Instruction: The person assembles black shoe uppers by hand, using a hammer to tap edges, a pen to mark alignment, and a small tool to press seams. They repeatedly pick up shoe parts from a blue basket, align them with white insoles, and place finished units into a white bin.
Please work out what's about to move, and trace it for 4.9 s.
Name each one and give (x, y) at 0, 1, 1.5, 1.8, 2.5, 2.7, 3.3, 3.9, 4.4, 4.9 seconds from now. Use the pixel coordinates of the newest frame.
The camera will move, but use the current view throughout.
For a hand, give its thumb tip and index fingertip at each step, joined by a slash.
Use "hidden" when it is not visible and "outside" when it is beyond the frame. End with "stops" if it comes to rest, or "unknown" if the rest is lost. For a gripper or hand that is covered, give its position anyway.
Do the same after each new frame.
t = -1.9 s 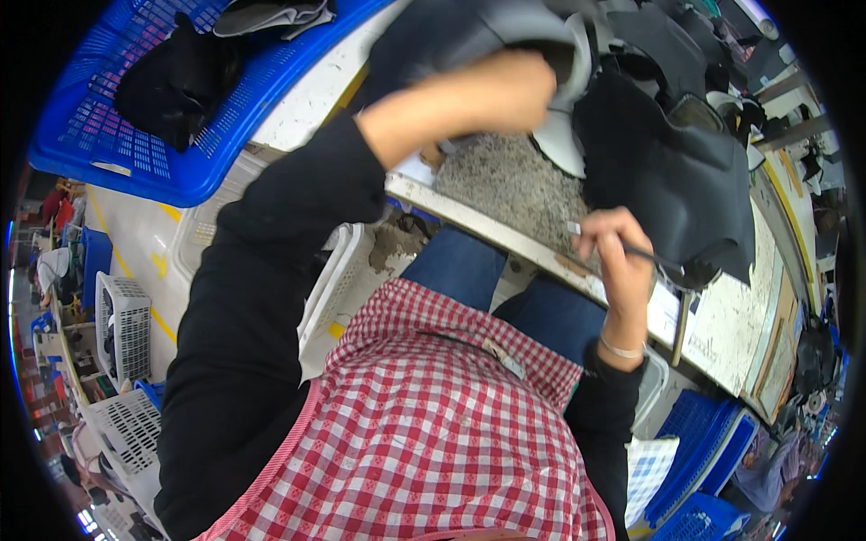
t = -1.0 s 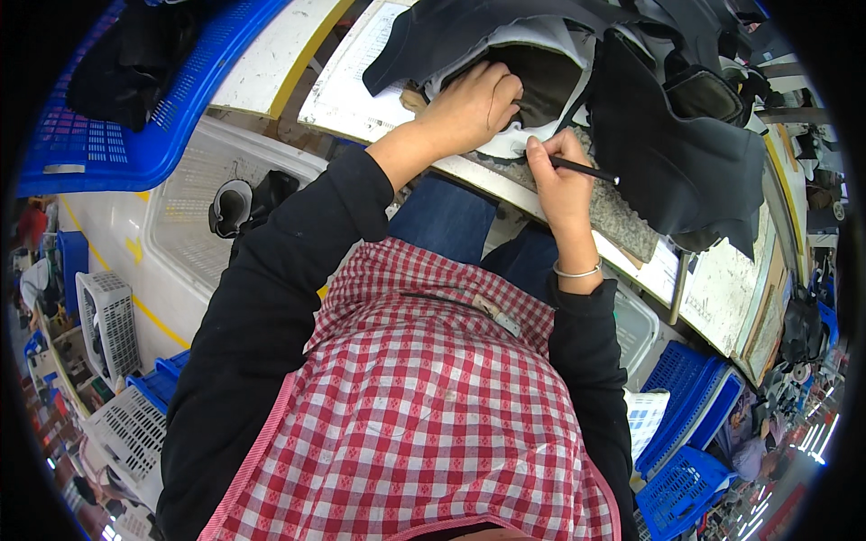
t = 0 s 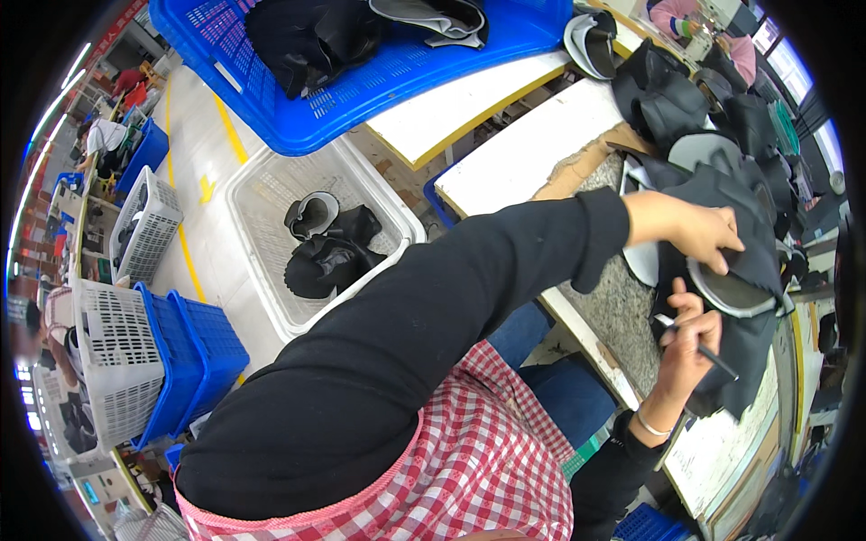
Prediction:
black marking pen: (701, 349) (711, 335) (642, 308) (638, 299) (648, 312) (653, 326) (639, 294) (633, 288) (642, 313) (608, 251)
black shoe upper with white-edged lining: (717, 237) (736, 252) stops
black shoe upper with white-edged lining: hidden (623, 159) (616, 214) (616, 218) (646, 245) stops
black shoe upper with white-edged lining: (430, 18) (523, 111) (530, 150) (530, 150) (536, 153) (548, 149) (566, 194) (563, 198) (577, 173) (567, 93)
left hand: (726, 254)/(738, 235) (602, 189)/(596, 179) (597, 257)/(610, 244) (599, 253)/(611, 243) (508, 164)/(541, 148) (508, 118)/(539, 103) (582, 250)/(585, 208) (578, 250)/(584, 204) (585, 125)/(582, 123) (389, 8)/outside
right hand: (692, 319)/(691, 334) (705, 308)/(701, 319) (617, 274)/(619, 292) (614, 271)/(617, 288) (629, 281)/(627, 297) (640, 293)/(636, 308) (614, 262)/(616, 278) (607, 259)/(612, 276) (629, 278)/(624, 284) (590, 227)/(582, 218)

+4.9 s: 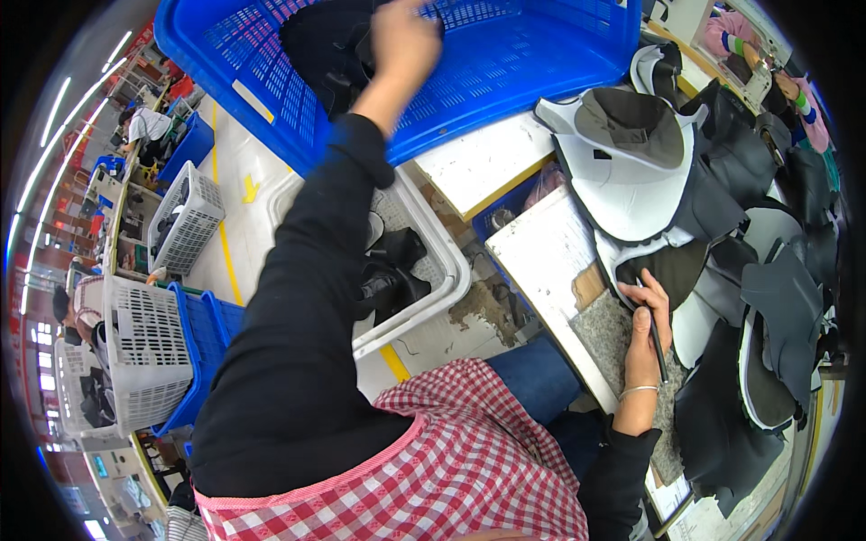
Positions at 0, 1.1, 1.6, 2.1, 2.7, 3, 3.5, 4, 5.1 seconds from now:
black marking pen: (654, 331) (686, 384) (670, 439) (677, 386) (673, 385) (680, 402) (677, 397) (671, 379) (638, 395)
black shoe upper with white-edged lining: (345, 47) (524, 41) (669, 268) (670, 283) (667, 297) (668, 308) (666, 315) (662, 321) (678, 321)
black shoe upper with white-edged lining: hidden (423, 78) (512, 161) stops
left hand: (435, 27)/(433, 8) (584, 103)/(594, 84) (632, 345)/(660, 302) (641, 327)/(656, 302) (639, 342)/(660, 303) (618, 351)/(658, 311) (624, 324)/(652, 313) (655, 315)/(651, 265) (651, 394)/(656, 385)
right hand: (640, 306)/(633, 288) (697, 351)/(686, 329) (674, 405)/(662, 386) (659, 354)/(660, 366) (656, 353)/(656, 366) (670, 370)/(665, 382) (658, 364)/(656, 377) (651, 349)/(651, 366) (625, 362)/(625, 345)

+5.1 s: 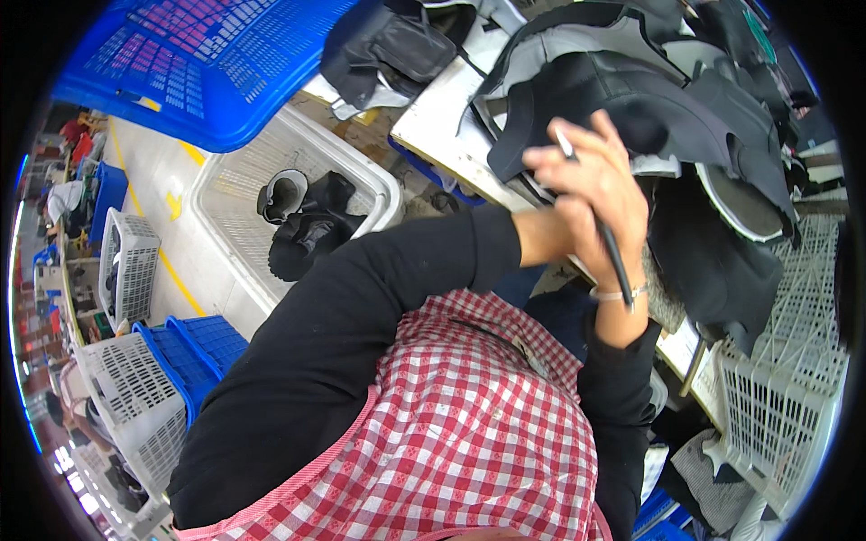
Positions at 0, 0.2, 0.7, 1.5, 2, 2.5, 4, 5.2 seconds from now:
black marking pen: (599, 223) (641, 184) (582, 208) (660, 270) (648, 249) (650, 249) hidden hidden
black shoe upper with white-edged lining: (386, 51) (386, 51) (393, 2) (588, 125) (577, 126) (576, 124) (565, 109) (478, 165)
left hand: (620, 240)/(622, 232) (494, 198)/(511, 191) outside (589, 183)/(609, 149) (600, 158)/(603, 154) (600, 165)/(603, 155) (516, 45)/(522, 14) (547, 162)/(526, 161)
right hand: (568, 189)/(561, 173) (609, 147)/(595, 138) (549, 182)/(550, 172) (650, 235)/(644, 236) (619, 214)/(625, 229) (621, 218)/(625, 232) (672, 276)/(671, 273) (714, 265)/(716, 263)

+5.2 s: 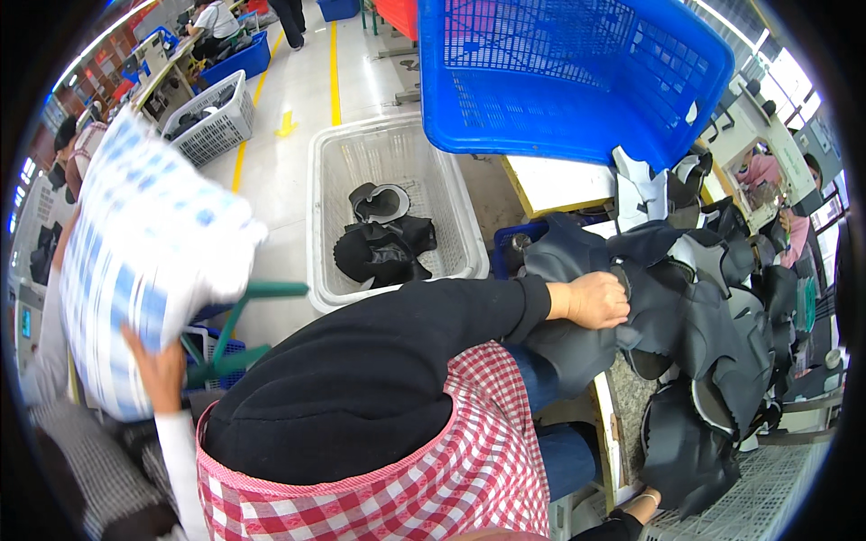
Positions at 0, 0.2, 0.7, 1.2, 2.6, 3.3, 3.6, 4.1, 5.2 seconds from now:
black shoe upper with white-edged lining: (579, 298) (570, 307) (528, 411) (519, 445) (547, 416) (520, 411) (514, 405) (519, 397) (513, 377)
left hand: (621, 322)/(610, 314) (630, 309)/(605, 308) (575, 417)/(565, 394) (527, 449)/(549, 430) (520, 449)/(533, 441) (502, 441)/(519, 435) (495, 436)/(510, 428) (496, 413)/(503, 407) (459, 374)/(478, 378)
right hand: (670, 464)/(672, 463) (669, 463)/(671, 462) outside/(526, 530) outside (560, 442)/(568, 430) (546, 436)/(552, 437) (535, 429)/(536, 433) (580, 440)/(567, 451) (495, 443)/(522, 414)

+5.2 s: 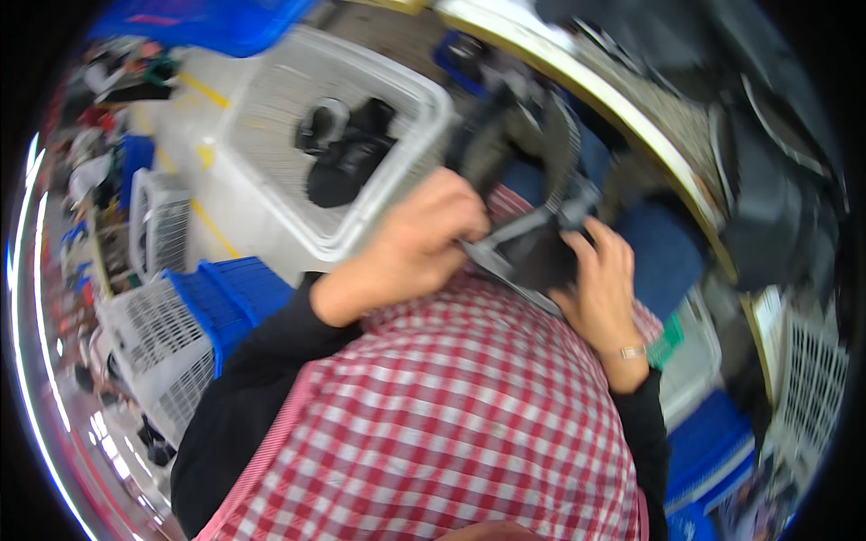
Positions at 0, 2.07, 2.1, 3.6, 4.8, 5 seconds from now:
black shoe upper with white-edged lining: (525, 196) (529, 244) (530, 245) hidden (770, 149) (775, 166)
left hand: (446, 243)/(466, 236) (479, 311)/(500, 277) (478, 311)/(499, 278) (754, 436)/(815, 431) (686, 195)/(735, 202) (710, 171)/(719, 181)
right hand: (568, 285)/(574, 235) (560, 299)/(552, 281) (561, 300)/(554, 282) unknown

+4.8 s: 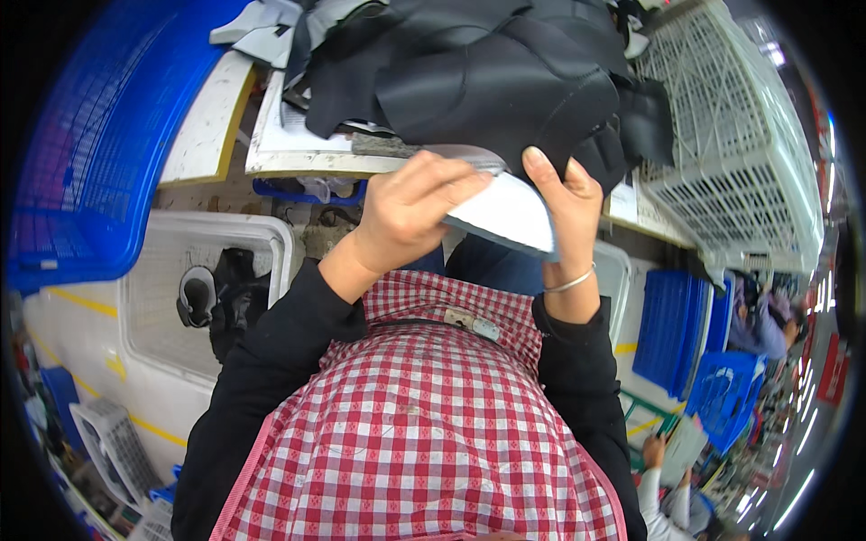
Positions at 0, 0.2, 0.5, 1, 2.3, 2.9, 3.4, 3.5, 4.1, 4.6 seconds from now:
black shoe upper with white-edged lining: (494, 115) (513, 118) (519, 164) (545, 247) (482, 244) (469, 249) stops
left hand: (453, 200)/(483, 179) (463, 167)/(478, 165) (440, 167)/(443, 163) (295, 154)/(313, 156) (454, 280)/(463, 267) (453, 278)/(462, 265) (448, 280)/(461, 270) (447, 280)/(460, 269) (453, 279)/(463, 270) (461, 283)/(462, 277)
right hand: (532, 164)/(525, 153) (535, 155)/(530, 145) (511, 174)/(515, 195) (490, 305)/(499, 299) (472, 298)/(475, 298) (472, 284)/(479, 286) (468, 284)/(475, 286) (468, 284)/(475, 286) stops

